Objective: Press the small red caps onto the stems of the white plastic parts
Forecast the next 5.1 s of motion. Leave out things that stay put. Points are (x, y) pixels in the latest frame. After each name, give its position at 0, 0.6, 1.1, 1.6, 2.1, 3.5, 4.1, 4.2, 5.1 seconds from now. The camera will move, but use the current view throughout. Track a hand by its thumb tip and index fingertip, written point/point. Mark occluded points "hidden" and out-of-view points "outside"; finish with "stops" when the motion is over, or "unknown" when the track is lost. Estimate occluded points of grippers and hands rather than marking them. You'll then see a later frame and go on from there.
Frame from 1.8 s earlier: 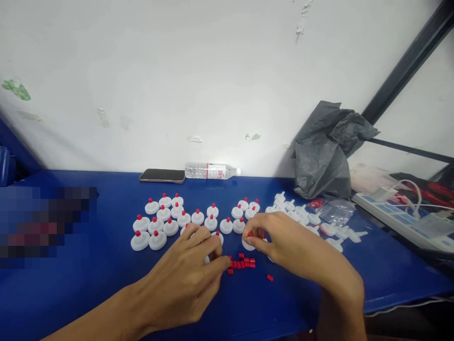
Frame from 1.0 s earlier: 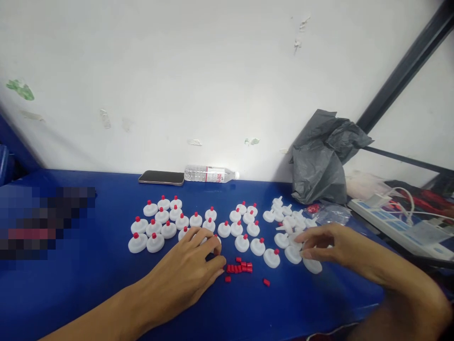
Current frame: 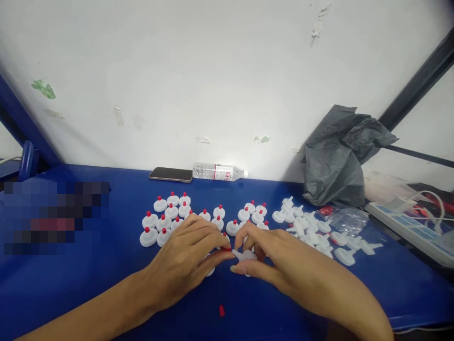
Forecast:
white plastic part with stem: (245, 258) (242, 252) (234, 242) (227, 241) (246, 232) (238, 245) stops
white plastic part with stem: hidden hidden hidden hidden hidden (306, 235) (301, 214) (293, 216) (253, 243)
small red cap: (228, 249) (229, 250) (217, 243) (227, 237) (235, 232) (240, 237) stops
left hand: (229, 254)/(231, 250) (229, 251)/(230, 253) (218, 245)/(219, 259) (214, 243)/(216, 259) (222, 254)/(229, 255) (233, 299)/(228, 305) (229, 263)/(243, 267) (224, 257)/(242, 261) (222, 252)/(236, 246)
right hand: (239, 270)/(237, 254) (233, 272)/(230, 239) (225, 262)/(217, 229) (221, 256)/(207, 226) (240, 235)/(234, 233) (310, 239)/(302, 232) (310, 213)/(315, 219) (303, 216)/(305, 220) (237, 258)/(243, 241)

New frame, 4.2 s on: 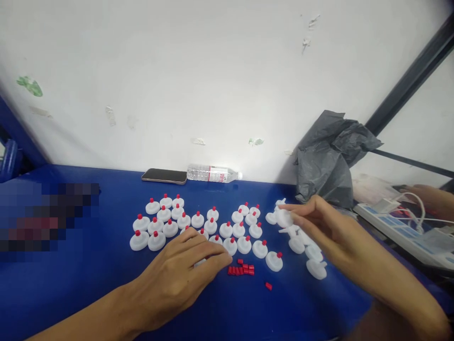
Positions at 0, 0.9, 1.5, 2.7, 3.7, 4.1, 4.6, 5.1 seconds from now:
white plastic part with stem: (284, 218) (245, 245) (239, 245) (228, 246) (266, 218) (279, 228) (271, 241) (270, 241)
small red cap: hidden hidden hidden (210, 249) (252, 217) (270, 221) (274, 235) (274, 234)
left hand: (216, 260)/(234, 263) (214, 254)/(228, 248) (213, 248)/(225, 244) (209, 243)/(205, 260) (212, 257)/(221, 264) (226, 273)/(233, 269) (228, 277)/(234, 267) (219, 272)/(227, 270)
right hand: (294, 218)/(296, 221) (229, 261)/(235, 243) (228, 269)/(225, 240) (220, 261)/(235, 249) (256, 221)/(253, 217) (272, 223)/(268, 227) (274, 238)/(268, 235) (301, 241)/(299, 240)

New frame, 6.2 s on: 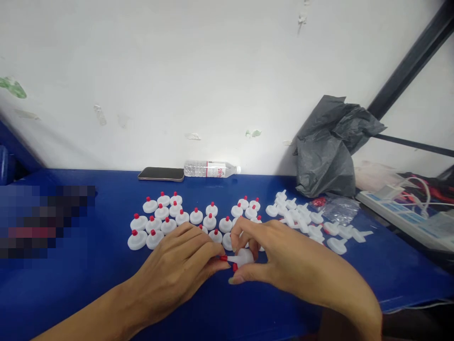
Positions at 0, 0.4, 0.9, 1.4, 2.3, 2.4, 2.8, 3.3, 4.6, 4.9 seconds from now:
white plastic part with stem: (243, 258) (236, 247) (232, 242) (232, 245) (289, 212) (292, 213) (282, 240) stops
white plastic part with stem: hidden hidden hidden hidden hidden hidden hidden (295, 218) (261, 211) (235, 232)
small red cap: (224, 258) (220, 251) (215, 247) (214, 247) (280, 210) (284, 209) (285, 221) (286, 235) stops
left hand: (226, 260)/(224, 259) (223, 255)/(218, 255) (219, 250)/(219, 252) (210, 249)/(217, 259) (227, 263)/(234, 267) (229, 269)/(234, 268) (232, 273)/(232, 265) (228, 267)/(234, 266) (218, 248)/(229, 243) (214, 243)/(222, 237)
right hand: (233, 282)/(235, 253) (222, 269)/(228, 247) (227, 266)/(222, 231) (226, 268)/(222, 236) (276, 214)/(281, 214) (280, 211)/(283, 212) (281, 232)/(280, 233) (292, 225)/(282, 208) (263, 215)/(256, 205) (238, 243)/(237, 231)

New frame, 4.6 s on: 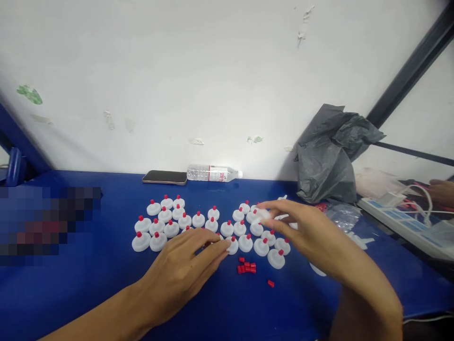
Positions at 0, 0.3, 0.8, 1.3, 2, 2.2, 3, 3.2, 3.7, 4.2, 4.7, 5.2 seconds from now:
white plastic part with stem: (262, 215) (237, 235) (235, 241) (231, 249) (225, 248) (228, 245) (214, 270) hidden hidden hidden hidden hidden
white plastic part with stem: hidden hidden hidden hidden hidden hidden (317, 246) (307, 252) (301, 250) (292, 230) (258, 254) (244, 259)
left hand: (220, 250)/(231, 245) (216, 245)/(224, 240) (215, 248)/(226, 240) (213, 250)/(213, 261) (205, 250)/(205, 269) (209, 246)/(216, 252) (209, 268)/(218, 269) (216, 268)/(226, 266) (228, 277)/(243, 269) (227, 278)/(232, 280) (220, 255)/(234, 251) (224, 260)/(235, 261)
right hand: (264, 219)/(257, 209) (239, 245)/(238, 234) (235, 251)/(234, 235) (230, 266)/(231, 246) (220, 266)/(223, 249) (227, 264)/(226, 241) (324, 248)/(319, 253) (311, 243)/(305, 254) (303, 250)/(302, 250) (291, 225)/(296, 230) (247, 262)/(253, 256) (228, 283)/(230, 253)

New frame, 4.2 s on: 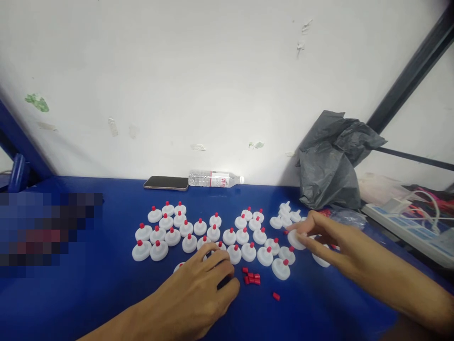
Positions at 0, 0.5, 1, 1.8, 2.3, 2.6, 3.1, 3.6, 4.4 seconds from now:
white plastic part with stem: (297, 239) (262, 265) (248, 270) (236, 259) (235, 254) (280, 230) (286, 231) (282, 236) (282, 236)
small red cap: hidden hidden hidden (221, 259) (221, 256) (267, 229) (287, 226) (286, 231) (286, 231)
small red cap: hidden hidden hidden hidden hidden hidden (249, 279) (251, 279) (241, 288)
left hand: (231, 290)/(236, 292) (224, 266)/(239, 263) (229, 272)/(239, 273) (217, 261)/(226, 260) (217, 257)/(229, 257) (223, 271)/(236, 264) (222, 284)/(246, 276) (218, 282)/(252, 277) (234, 297)/(240, 288)
right hand: (297, 234)/(302, 239) (252, 274)/(258, 267) (233, 297)/(234, 264) (241, 276)/(221, 245) (240, 269)/(219, 242) (272, 231)/(266, 226) (286, 228)/(284, 233) (302, 219)/(293, 218) (308, 227)/(300, 226)

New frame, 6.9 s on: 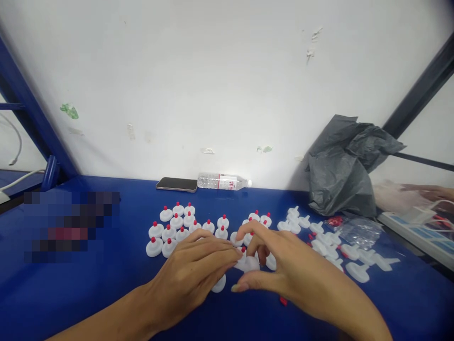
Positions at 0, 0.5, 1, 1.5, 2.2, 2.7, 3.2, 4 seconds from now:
white plastic part with stem: (248, 264) (246, 255) (246, 254) (240, 254) (247, 271) (234, 288) (236, 275) (235, 276)
small red cap: hidden hidden (229, 250) (224, 251) (235, 267) (232, 280) hidden hidden
left hand: (232, 262)/(245, 257) (227, 259)/(241, 257) (225, 250)/(236, 242) (217, 249)/(228, 256) (226, 269)/(243, 267) (231, 279)/(236, 287) (232, 278)/(248, 277) (228, 288)/(251, 295)
right hand: (235, 285)/(235, 245) (240, 274)/(235, 245) (241, 271)/(237, 240) (238, 266)/(255, 265) (248, 267)/(258, 256) (293, 221)/(290, 225) (322, 243)/(314, 230) (318, 250)/(310, 240)

